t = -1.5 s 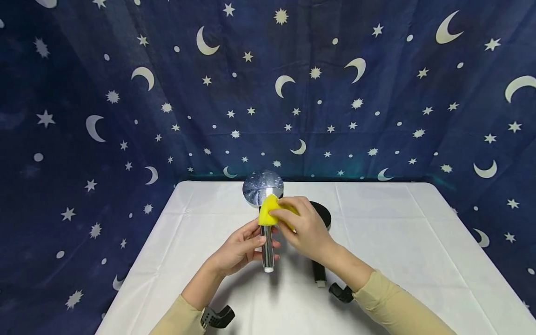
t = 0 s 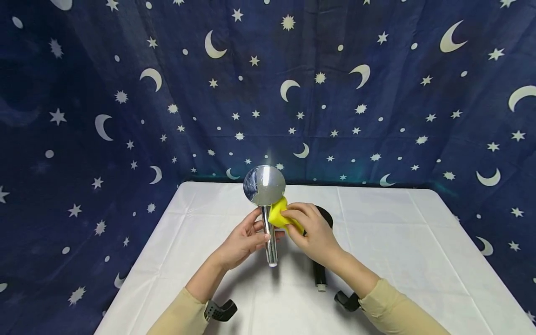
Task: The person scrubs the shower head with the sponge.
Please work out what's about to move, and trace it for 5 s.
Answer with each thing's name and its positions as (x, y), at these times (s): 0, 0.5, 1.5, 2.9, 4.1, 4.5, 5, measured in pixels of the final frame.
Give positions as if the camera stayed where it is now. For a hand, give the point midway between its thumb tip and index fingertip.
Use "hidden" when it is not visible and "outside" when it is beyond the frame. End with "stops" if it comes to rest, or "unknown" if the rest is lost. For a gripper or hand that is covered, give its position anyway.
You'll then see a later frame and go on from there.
chrome shower head: (265, 207) (256, 206) (250, 216) (247, 200) (259, 209) stops
yellow sponge: (280, 214) (294, 214) (296, 234) (283, 233) (281, 218) (296, 242) (280, 218)
left hand: (271, 221) (258, 216) (247, 211) (235, 199) (240, 203) (239, 205) (245, 202)
right hand: (286, 221) (300, 221) (303, 241) (286, 238) (283, 221) (298, 244) (283, 220)

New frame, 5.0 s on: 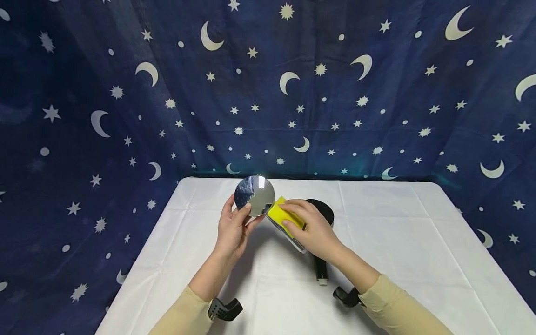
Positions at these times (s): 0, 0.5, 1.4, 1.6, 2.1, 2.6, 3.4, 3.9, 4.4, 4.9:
chrome shower head: (263, 207) (253, 197) (259, 202) (253, 203) (252, 198) (261, 206) (259, 207) (245, 197) (239, 207) (238, 211)
yellow sponge: (281, 214) (291, 211) (275, 216) (268, 213) (295, 218) (280, 212) (278, 216) (293, 235) (300, 234) (299, 234)
left hand: (244, 198) (232, 194) (237, 199) (237, 199) (230, 193) (241, 194) (244, 193) (230, 189) (226, 194) (231, 196)
right hand: (283, 216) (292, 214) (280, 226) (272, 222) (297, 222) (284, 215) (281, 215) (295, 236) (303, 233) (301, 232)

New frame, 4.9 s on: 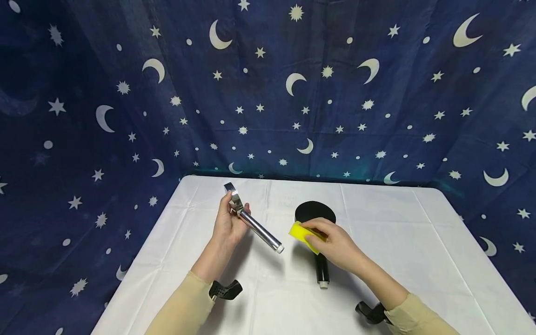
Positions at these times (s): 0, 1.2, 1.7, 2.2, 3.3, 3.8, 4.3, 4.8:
chrome shower head: (240, 211) (259, 215) (263, 208) (260, 213) (255, 208) (258, 209) (250, 206) (259, 211)
yellow sponge: (302, 235) (289, 225) (279, 218) (281, 240) (285, 244) (274, 218) (285, 245) (274, 225)
left hand: (234, 195) (248, 198) (257, 207) (244, 201) (239, 200) (245, 201) (237, 199) (244, 203)
right hand: (304, 234) (292, 222) (280, 218) (284, 247) (287, 251) (277, 218) (285, 244) (276, 227)

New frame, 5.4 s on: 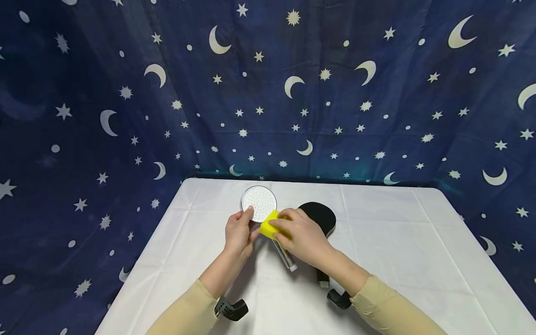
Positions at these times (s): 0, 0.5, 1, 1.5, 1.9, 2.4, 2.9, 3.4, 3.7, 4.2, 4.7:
chrome shower head: (263, 214) (249, 216) (244, 219) (252, 221) (238, 216) (242, 214) (249, 217) (250, 217) (255, 213) (247, 223) (247, 223)
yellow sponge: (271, 225) (285, 252) (295, 243) (303, 237) (324, 236) (334, 239) (335, 241) (338, 240) (341, 240) (352, 239) (360, 236)
left hand: (249, 209) (231, 205) (237, 210) (249, 216) (238, 209) (244, 214) (250, 220) (251, 222) (257, 216) (296, 240) (325, 258)
right hand: (273, 232) (289, 260) (299, 248) (308, 242) (327, 235) (338, 236) (340, 238) (342, 238) (346, 237) (356, 235) (365, 232)

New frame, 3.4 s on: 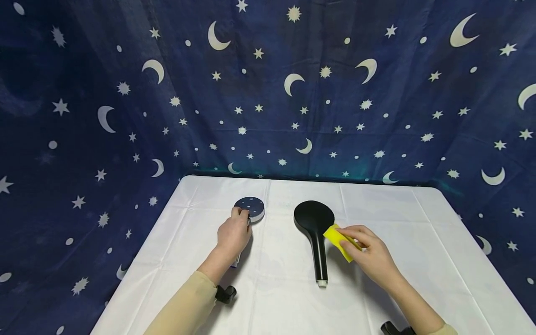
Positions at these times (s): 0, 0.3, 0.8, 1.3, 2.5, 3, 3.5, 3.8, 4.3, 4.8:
black shower head: (316, 233) (316, 233) (316, 233) (316, 233) (318, 231) (319, 230) (318, 222) (318, 214) (317, 210) (314, 208)
yellow sponge: (337, 239) (340, 239) (351, 238) (359, 235) (357, 234) (359, 232) (364, 219) (362, 207) (347, 184) (344, 173)
left hand: (250, 220) (256, 214) (295, 239) (324, 257) (308, 246) (303, 243) (302, 230) (303, 220) (301, 212) (294, 211)
right hand: (341, 237) (345, 236) (355, 234) (364, 231) (362, 229) (364, 227) (370, 218) (366, 209) (347, 187) (343, 179)

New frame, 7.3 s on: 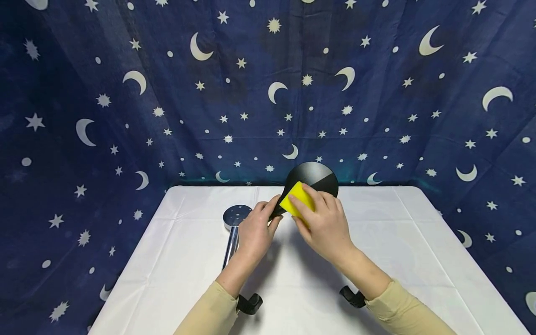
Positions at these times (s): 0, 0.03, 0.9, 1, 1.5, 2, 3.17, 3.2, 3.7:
black shower head: (301, 180) (301, 181) (289, 191) (296, 181) (291, 193) (288, 193) (289, 192) (289, 192) (293, 179)
yellow sponge: (296, 199) (294, 201) (304, 190) (294, 200) (319, 173) (307, 188) (325, 167) (325, 167) (292, 201)
right hand: (295, 207) (294, 209) (306, 198) (296, 211) (320, 184) (307, 204) (324, 181) (325, 179) (294, 218)

